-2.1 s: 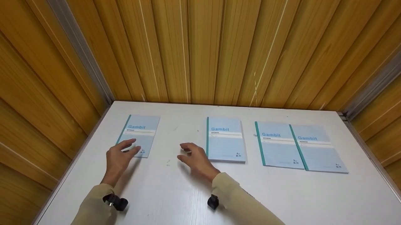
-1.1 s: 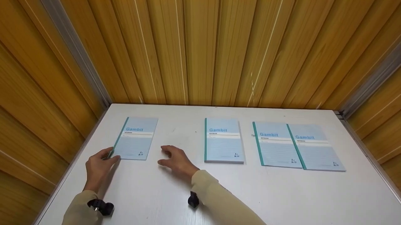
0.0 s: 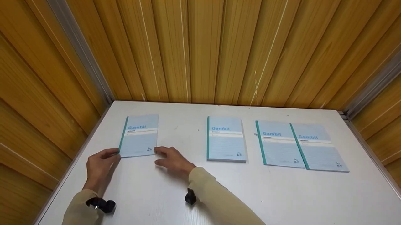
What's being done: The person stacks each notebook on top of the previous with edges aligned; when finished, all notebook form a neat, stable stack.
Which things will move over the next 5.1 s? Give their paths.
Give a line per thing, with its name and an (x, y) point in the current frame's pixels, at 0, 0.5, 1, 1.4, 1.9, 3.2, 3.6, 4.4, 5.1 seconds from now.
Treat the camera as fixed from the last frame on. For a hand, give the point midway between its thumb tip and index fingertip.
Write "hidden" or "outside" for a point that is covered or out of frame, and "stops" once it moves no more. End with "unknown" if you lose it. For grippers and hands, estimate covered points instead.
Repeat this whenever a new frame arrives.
light blue Gambit notebook: (139, 135) (140, 135) (144, 135) (146, 135) (150, 135) (182, 131) (194, 131) (215, 134) (224, 136)
left hand: (121, 156) (124, 153) (125, 150) (126, 148) (132, 151) (167, 151) (179, 152) (200, 154) (210, 154)
right hand: (157, 158) (161, 156) (166, 150) (166, 150) (170, 149) (205, 146) (216, 148) (237, 152) (246, 153)

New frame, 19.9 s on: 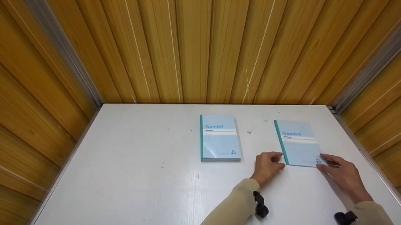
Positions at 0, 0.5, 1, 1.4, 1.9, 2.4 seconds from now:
light blue Gambit notebook: (299, 143) (294, 143) (292, 143) (292, 143) (292, 143) (287, 141)
left hand: (287, 162) (288, 162) (283, 157) (282, 156) (283, 152) (275, 154)
right hand: (324, 163) (319, 162) (316, 162) (317, 160) (316, 161) (313, 158)

